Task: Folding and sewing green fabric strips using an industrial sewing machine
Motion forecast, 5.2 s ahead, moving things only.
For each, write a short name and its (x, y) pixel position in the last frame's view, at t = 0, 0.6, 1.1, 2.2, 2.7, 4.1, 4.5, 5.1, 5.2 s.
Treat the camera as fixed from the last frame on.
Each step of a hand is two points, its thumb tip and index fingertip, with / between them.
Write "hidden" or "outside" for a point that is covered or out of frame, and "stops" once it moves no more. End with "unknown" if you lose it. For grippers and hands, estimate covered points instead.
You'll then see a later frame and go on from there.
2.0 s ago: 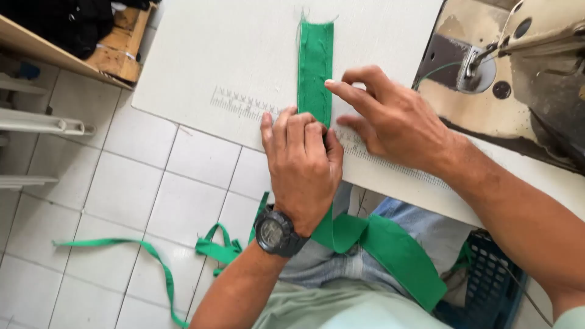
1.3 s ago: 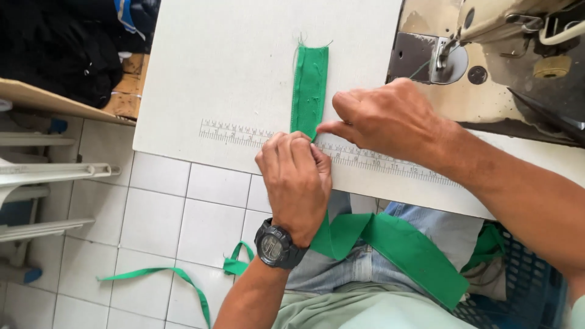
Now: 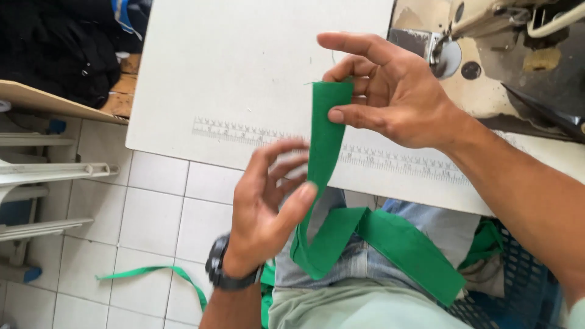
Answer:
long green fabric strip: (315, 256) (313, 256) (316, 260) (337, 224) (304, 226) (332, 197) (333, 199) (321, 195) (310, 178)
left hand: (312, 187)/(300, 146) (317, 145)/(318, 140) (308, 145)/(309, 138) (344, 144)/(327, 135) (243, 131)/(227, 136) (297, 143)/(268, 132) (291, 145)/(265, 136) (273, 135)/(258, 149) (275, 136)/(260, 137)
right hand: (337, 119)/(324, 43) (327, 115)/(319, 83) (326, 119)/(326, 109) (343, 78)/(342, 50) (327, 110)/(314, 68) (304, 142)/(307, 119) (314, 120)/(316, 113) (298, 156)/(303, 95) (296, 187)/(298, 130)

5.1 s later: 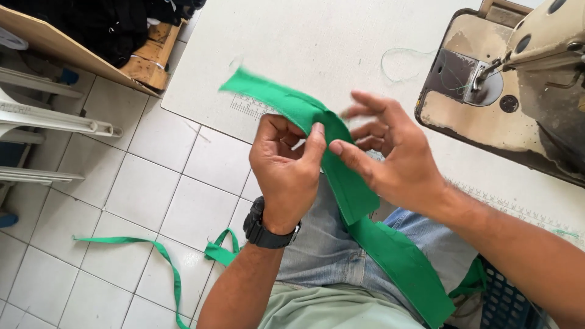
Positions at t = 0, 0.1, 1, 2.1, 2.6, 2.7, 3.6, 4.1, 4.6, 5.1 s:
long green fabric strip: (352, 192) (345, 173) (376, 182) (392, 198) (396, 198) (395, 193) (379, 196) (374, 192) (374, 196) (381, 199)
left hand: (317, 126)/(301, 136) (318, 127)/(304, 125) (325, 108)/(307, 78) (341, 139)/(337, 148) (324, 138)/(328, 122) (344, 147)/(340, 129) (339, 150)/(333, 142) (249, 62)/(243, 68) (313, 106)/(307, 121) (301, 104)/(289, 89)
right hand: (338, 150)/(355, 94) (329, 180)/(347, 125) (355, 131)/(349, 135) (352, 152)/(373, 165) (355, 145)/(351, 148) (352, 147)/(355, 155) (346, 151)/(351, 161) (346, 153)/(349, 157) (349, 157)/(350, 163) (350, 143)/(362, 156)

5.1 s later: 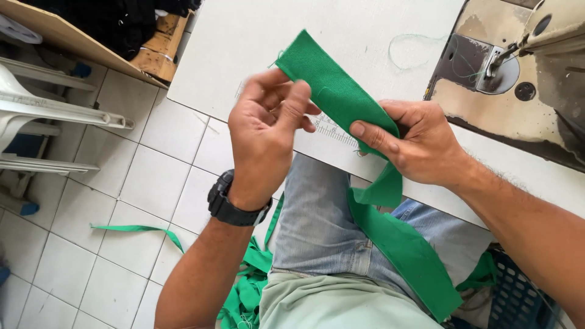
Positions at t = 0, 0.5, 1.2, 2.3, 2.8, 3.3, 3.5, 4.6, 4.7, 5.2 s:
long green fabric strip: (386, 187) (386, 187) (371, 183) (394, 180) (420, 195) (433, 198) (432, 201) (467, 227) (471, 231) (421, 214)
left hand: (304, 89)/(292, 73) (205, 49)/(206, 52) (357, 98)/(348, 108) (305, 49)/(263, 27) (371, 101)/(346, 73) (365, 71)/(365, 47) (357, 71)/(354, 72) (480, 111)/(470, 117) (490, 117)/(477, 121) (453, 57)/(437, 64)
right hand: (355, 130)/(368, 143) (357, 129)/(361, 139) (359, 123)/(386, 116) (369, 115)/(367, 105) (384, 101)/(392, 77) (386, 97)/(389, 84) (382, 99)/(380, 90) (514, 164)/(550, 147) (497, 158)/(541, 143) (543, 153)/(521, 115)

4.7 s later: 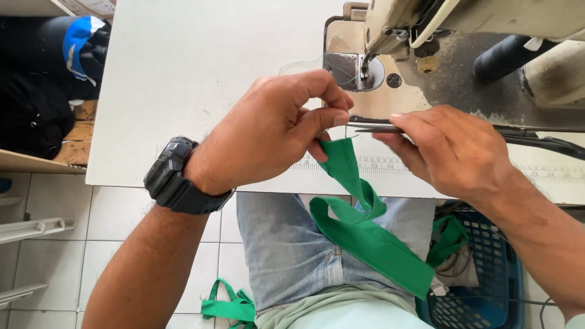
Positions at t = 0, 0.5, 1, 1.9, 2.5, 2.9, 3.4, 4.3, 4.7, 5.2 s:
long green fabric strip: (368, 205) (338, 205) (307, 195) (317, 182) (304, 179) (285, 133) (289, 193) (296, 192) stops
black tailor scissors: (484, 134) (480, 123) (445, 98) stops
left hand: (343, 112)/(338, 118) (306, 76)/(299, 84) (249, 17)/(271, 30) (275, 141)/(249, 136) (258, 143)/(255, 151) (227, 174)/(232, 173) (244, 168)/(242, 160) (240, 164)/(239, 160) (259, 157)/(256, 150) (256, 168)/(257, 165)
right hand: (378, 138)/(397, 117) (427, 120)/(395, 98) (299, 181)/(315, 105) (300, 142)/(306, 119) (307, 163)/(319, 121) (277, 173)/(273, 154) (273, 159)/(280, 159) (277, 150)/(284, 156) (275, 154)/(283, 161) (275, 149)/(285, 158)

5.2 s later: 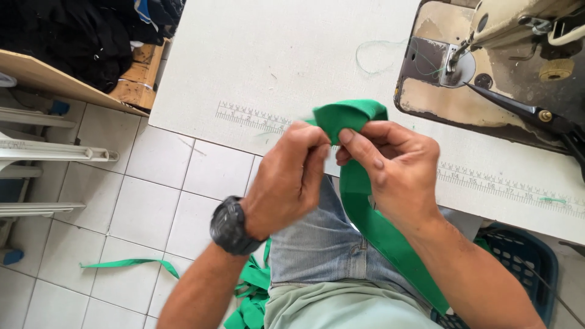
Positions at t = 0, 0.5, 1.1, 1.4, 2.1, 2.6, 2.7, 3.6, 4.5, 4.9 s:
long green fabric strip: (356, 185) (366, 184) (360, 203) (371, 203) (377, 195) (388, 197) (387, 198) (382, 203) (373, 203) (368, 202)
left hand: (321, 149)/(324, 146) (323, 133)/(328, 130) (320, 151)/(311, 143) (321, 107)/(312, 106) (319, 102)/(311, 103) (343, 131)/(348, 125) (341, 137)/(340, 140) (346, 139)/(344, 126) (332, 130)/(298, 87) (345, 136)/(295, 85)
right hand: (342, 133)/(349, 145) (386, 134)/(390, 138) (353, 179)/(346, 159) (357, 166)/(348, 154) (356, 148)/(350, 146) (355, 154)/(349, 142) (356, 154)/(347, 140) (355, 163)/(347, 145) (356, 165)/(350, 145) (359, 141)/(362, 134)

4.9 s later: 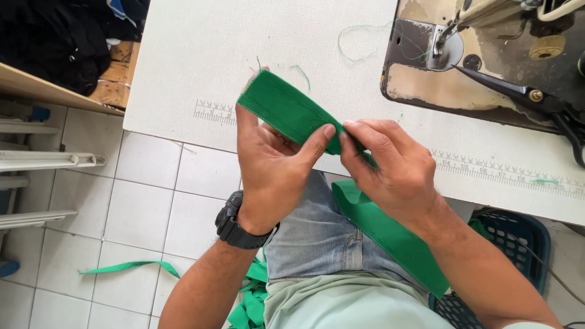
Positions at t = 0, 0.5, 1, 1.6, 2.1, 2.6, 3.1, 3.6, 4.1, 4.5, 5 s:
long green fabric strip: (358, 196) (353, 197) (354, 195) (349, 192) (346, 193) (348, 192) (351, 189) (345, 180) (349, 184) (371, 176) (377, 177)
left hand: (329, 128)/(274, 77) (331, 138)/(288, 70) (321, 129)/(294, 82) (325, 129)/(322, 133) (322, 126)/(312, 147) (309, 122)/(298, 107) (295, 144)/(279, 92) (291, 105)/(263, 72) (285, 95)/(254, 64) (274, 97)/(243, 69) (276, 105)/(239, 74)
right hand: (345, 133)/(348, 125) (341, 133)/(347, 131) (343, 143)/(349, 130) (335, 140)/(345, 124) (342, 133)/(347, 129) (329, 151)/(337, 120) (348, 128)/(350, 135) (346, 126)/(339, 86) (332, 171)/(328, 122) (340, 148)/(351, 116) (343, 145)/(360, 109)

